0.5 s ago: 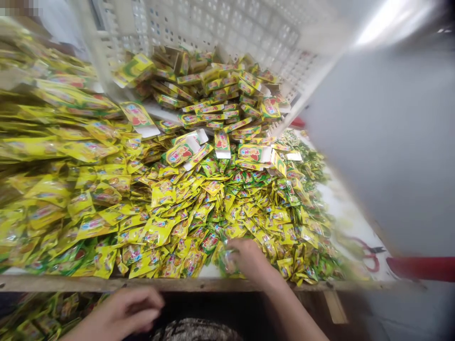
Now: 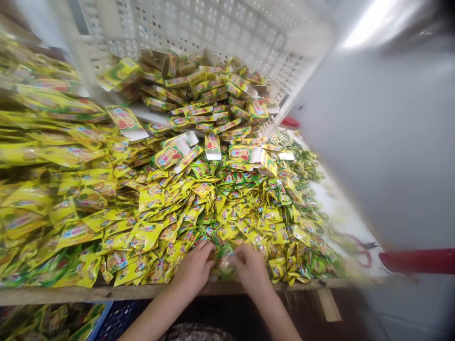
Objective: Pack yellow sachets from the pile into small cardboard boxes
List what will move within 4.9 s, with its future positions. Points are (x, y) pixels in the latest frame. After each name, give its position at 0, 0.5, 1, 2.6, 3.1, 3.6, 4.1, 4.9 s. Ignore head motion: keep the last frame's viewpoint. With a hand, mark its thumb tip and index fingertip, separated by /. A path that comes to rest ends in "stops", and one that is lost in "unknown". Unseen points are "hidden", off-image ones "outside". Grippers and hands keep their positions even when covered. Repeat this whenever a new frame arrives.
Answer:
small yellow cardboard box: (168, 156) (168, 156) (164, 156) hidden (202, 265) (206, 262) (207, 264) (202, 268)
bunch of yellow and green sachets: (225, 262) (222, 250) (220, 247) hidden hidden hidden hidden hidden
left hand: (210, 263)/(218, 255) (218, 258)/(214, 250) (176, 165)/(175, 155) unknown
right hand: (235, 255)/(234, 259) (229, 259)/(230, 263) (216, 256)/(219, 254) unknown

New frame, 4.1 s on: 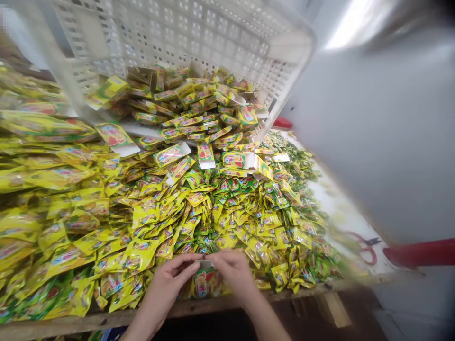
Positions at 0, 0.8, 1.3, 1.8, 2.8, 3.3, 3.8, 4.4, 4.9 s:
bunch of yellow and green sachets: hidden hidden (324, 258) (232, 264) (232, 262) (205, 261) (206, 253) (214, 248) (225, 246)
left hand: (199, 263)/(202, 259) (202, 284)/(205, 272) unknown
right hand: (212, 260)/(206, 260) (210, 284)/(205, 271) (316, 254)/(319, 251) (235, 264)/(238, 255) (234, 264)/(234, 258) (210, 267)/(216, 256) (207, 265)/(212, 241) (219, 253)/(218, 247) (226, 245)/(224, 250)

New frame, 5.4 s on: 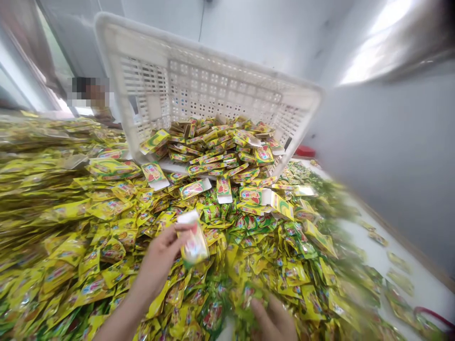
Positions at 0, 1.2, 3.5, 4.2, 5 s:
small yellow cardboard box: (193, 240) (223, 330) hidden hidden hidden
left hand: (191, 234)/(191, 226) (226, 340)/(229, 317) (156, 267)/(160, 257) (205, 248)/(210, 241) (209, 237)/(213, 232)

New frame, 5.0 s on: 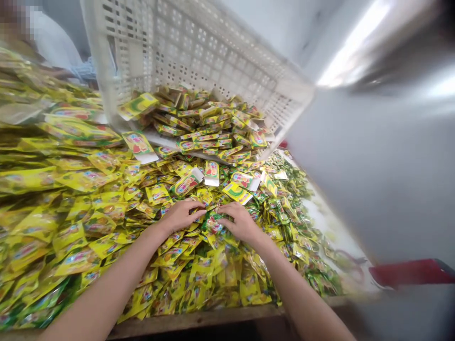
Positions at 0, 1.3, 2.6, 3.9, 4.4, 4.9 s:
small yellow cardboard box: (237, 193) (237, 193) (233, 188) (220, 339) (222, 334) (225, 332)
bunch of yellow and green sachets: (213, 223) (236, 233) (264, 242) hidden hidden hidden
left hand: (206, 210)/(207, 206) (224, 231)/(219, 226) (233, 188)/(232, 189) (229, 327)/(229, 298) (217, 312)/(218, 304) unknown
right hand: (219, 220)/(219, 213) (256, 231)/(256, 233) (268, 244)/(263, 239) (221, 330)/(220, 332) (229, 307)/(221, 309) (228, 323)/(227, 317)

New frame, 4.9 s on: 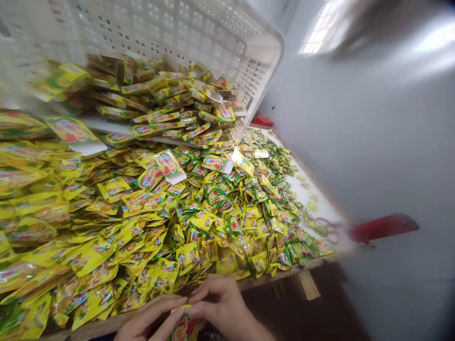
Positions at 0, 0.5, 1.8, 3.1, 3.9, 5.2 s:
small yellow cardboard box: (170, 166) (170, 166) (170, 166) (168, 171) (190, 293) (179, 333)
bunch of yellow and green sachets: hidden hidden (239, 234) (209, 231) (199, 264) hidden
right hand: (187, 316)/(191, 308) (192, 311)/(191, 297) (235, 232)/(242, 231) (211, 237)/(213, 236) (211, 263)/(207, 257) (181, 318)/(184, 313)

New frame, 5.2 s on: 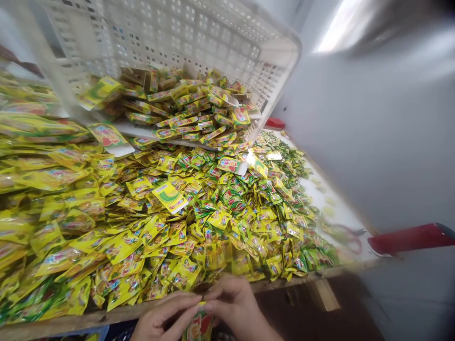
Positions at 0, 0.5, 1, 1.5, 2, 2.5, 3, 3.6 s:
small yellow cardboard box: (170, 197) (170, 197) (170, 197) (170, 197) (170, 197) (199, 243) (202, 317) outside
bunch of yellow and green sachets: hidden (239, 234) (260, 230) (202, 273) (213, 251) (232, 223) (217, 269) (202, 301)
right hand: (203, 309)/(205, 305) (241, 240)/(237, 223) (256, 231)/(257, 224) (205, 272)/(207, 271) (208, 257)/(210, 258) (228, 233)/(228, 231) (216, 278)/(215, 274) (205, 312)/(207, 301)

